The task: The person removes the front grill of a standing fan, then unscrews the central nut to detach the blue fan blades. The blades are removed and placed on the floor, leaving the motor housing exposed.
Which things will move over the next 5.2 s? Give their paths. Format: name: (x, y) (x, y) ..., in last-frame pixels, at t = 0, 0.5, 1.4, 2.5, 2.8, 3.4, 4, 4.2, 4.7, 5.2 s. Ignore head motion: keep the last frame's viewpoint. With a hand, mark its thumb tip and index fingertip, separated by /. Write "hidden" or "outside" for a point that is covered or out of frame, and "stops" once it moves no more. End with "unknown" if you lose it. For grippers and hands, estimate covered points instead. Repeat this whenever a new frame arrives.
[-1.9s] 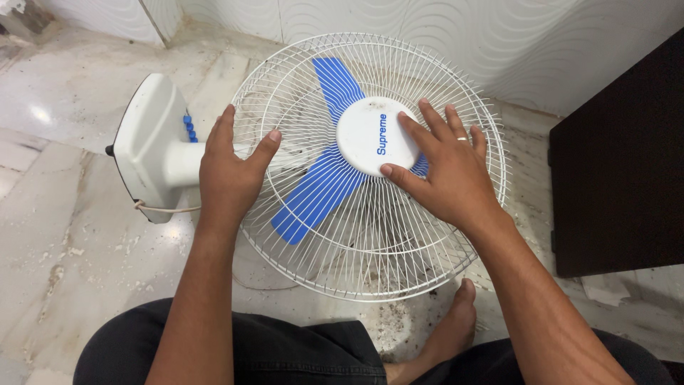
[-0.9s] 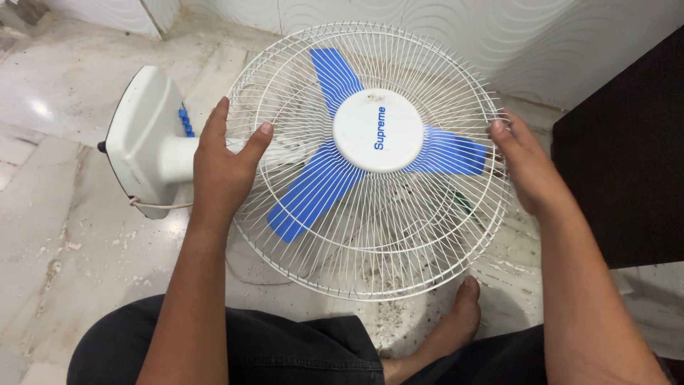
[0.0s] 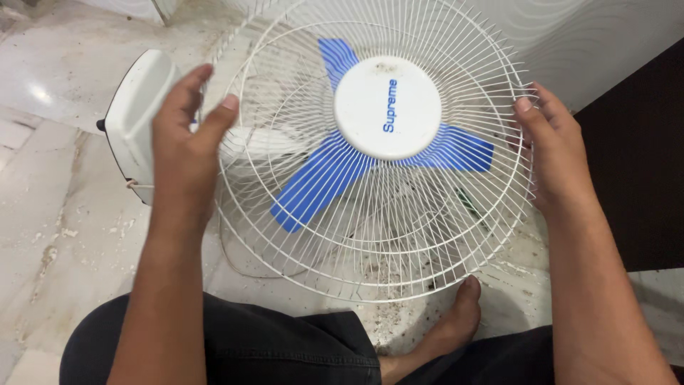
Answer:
white wire front grill with Supreme badge: (384, 118) (310, 78) outside outside stops
left hand: (232, 101)/(209, 66) (133, 77)/(65, 45) outside outside outside (286, 68)/outside (356, 170)/(314, 111) (362, 195)/(323, 135) (357, 190)/(328, 135) (352, 193)/(329, 140)
right hand: (520, 104)/(520, 88) (454, 53)/(474, 26) outside outside outside (360, 102)/(371, 38) (419, 180)/(434, 138) (415, 180)/(428, 140) (412, 184)/(426, 145) (464, 152)/(467, 134)

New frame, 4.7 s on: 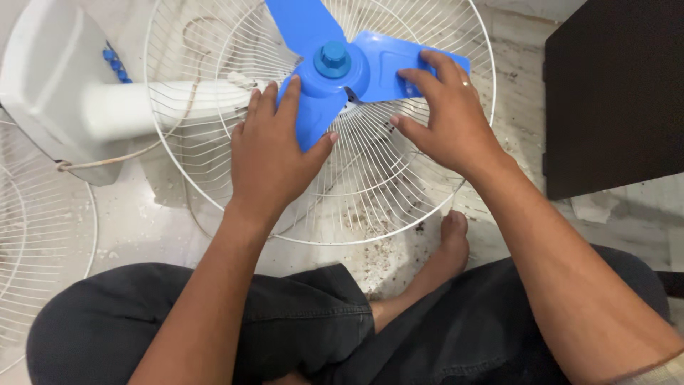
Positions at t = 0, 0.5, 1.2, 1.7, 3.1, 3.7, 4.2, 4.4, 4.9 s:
white fan body with rear grill: (240, 99) (240, 99) (249, 95) (253, 88) (250, 91) stops
blue three-blade fan propeller: (331, 72) (338, 77) (338, 73) (343, 83) (341, 81) (340, 77) (336, 75) stops
blue central nut: (332, 57) (332, 57) (332, 57) (357, 78) (350, 73) (348, 69) stops
left hand: (333, 138)/(291, 77) (327, 141)/(293, 82) (316, 161)/(303, 93) (323, 175)/(315, 102) (325, 171)/(311, 101) (325, 167)/(311, 98) stops
right hand: (394, 123)/(405, 75) (448, 77)/(450, 55) (364, 105)/(377, 41) (342, 97)/(376, 75) (358, 95)/(357, 57) (355, 89)/(353, 55) (351, 82)/(352, 52) (346, 86)/(352, 53) (347, 83)/(363, 56)

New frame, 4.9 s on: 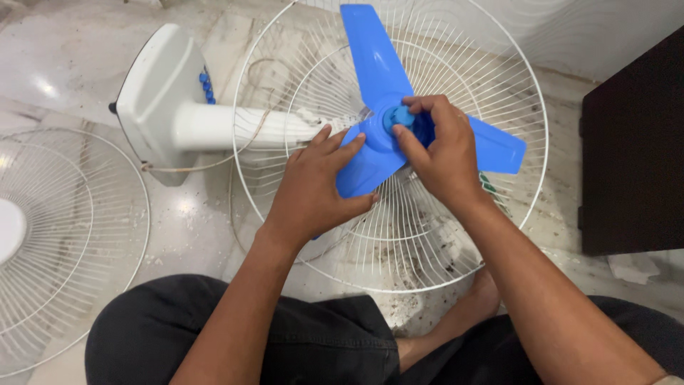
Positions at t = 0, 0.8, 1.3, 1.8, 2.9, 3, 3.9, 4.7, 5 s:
blue central nut: (402, 117) (401, 117) (402, 114) (396, 115) (397, 116) (395, 119) (396, 121) (395, 123) (393, 129)
left hand: (370, 203)/(361, 138) (367, 204)/(360, 139) (370, 199)/(361, 137) (366, 200)/(356, 137) (366, 202)/(354, 140) (364, 204)/(354, 140) (364, 208)/(352, 144) (362, 210)/(352, 146) (364, 214)/(352, 150)
right hand: (397, 130)/(416, 109) (397, 137)/(411, 102) (402, 131)/(411, 104) (388, 136)/(409, 107) (387, 138)/(407, 100) (393, 130)/(404, 106) (393, 137)/(403, 108) (394, 139)/(402, 110) (392, 144)/(400, 115)

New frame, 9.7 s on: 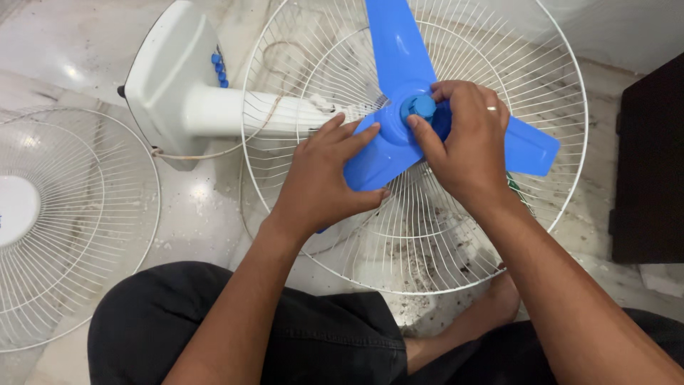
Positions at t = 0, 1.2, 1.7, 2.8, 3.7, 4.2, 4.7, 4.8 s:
white fan body with rear grill: (324, 114) (331, 116) (317, 148) (302, 154) (318, 159) (315, 153) stops
blue three-blade fan propeller: (415, 115) (409, 123) (430, 153) (406, 167) (409, 173) (408, 166) stops
blue central nut: (423, 106) (416, 119) (438, 137) (411, 156) (410, 166) (412, 159) stops
left hand: (379, 200)/(376, 128) (372, 204)/(375, 132) (383, 228)/(383, 165) (382, 216)/(346, 173) (403, 195)/(397, 137) (405, 193)/(408, 141) (404, 190)/(402, 145) (401, 192)/(394, 153)
right hand: (411, 120)/(436, 96) (404, 137)/(420, 100) (424, 155)/(436, 132) (400, 171)/(417, 149) (406, 185)/(420, 156) (410, 178)/(416, 151) (409, 177)/(425, 157) (412, 177)/(423, 154)

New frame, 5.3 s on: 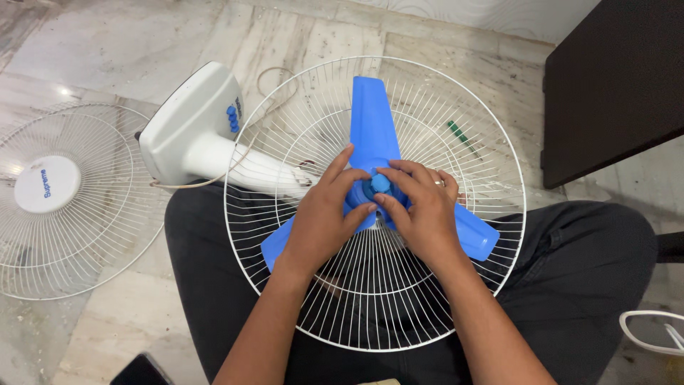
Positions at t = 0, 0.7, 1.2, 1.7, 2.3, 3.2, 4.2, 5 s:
left hand: (374, 209)/(367, 175) (373, 211)/(369, 177) (372, 210)/(363, 173) (371, 213)/(367, 179) (368, 191)/(358, 175) (363, 188)/(359, 167) (369, 200)/(367, 177) (369, 196)/(366, 177)

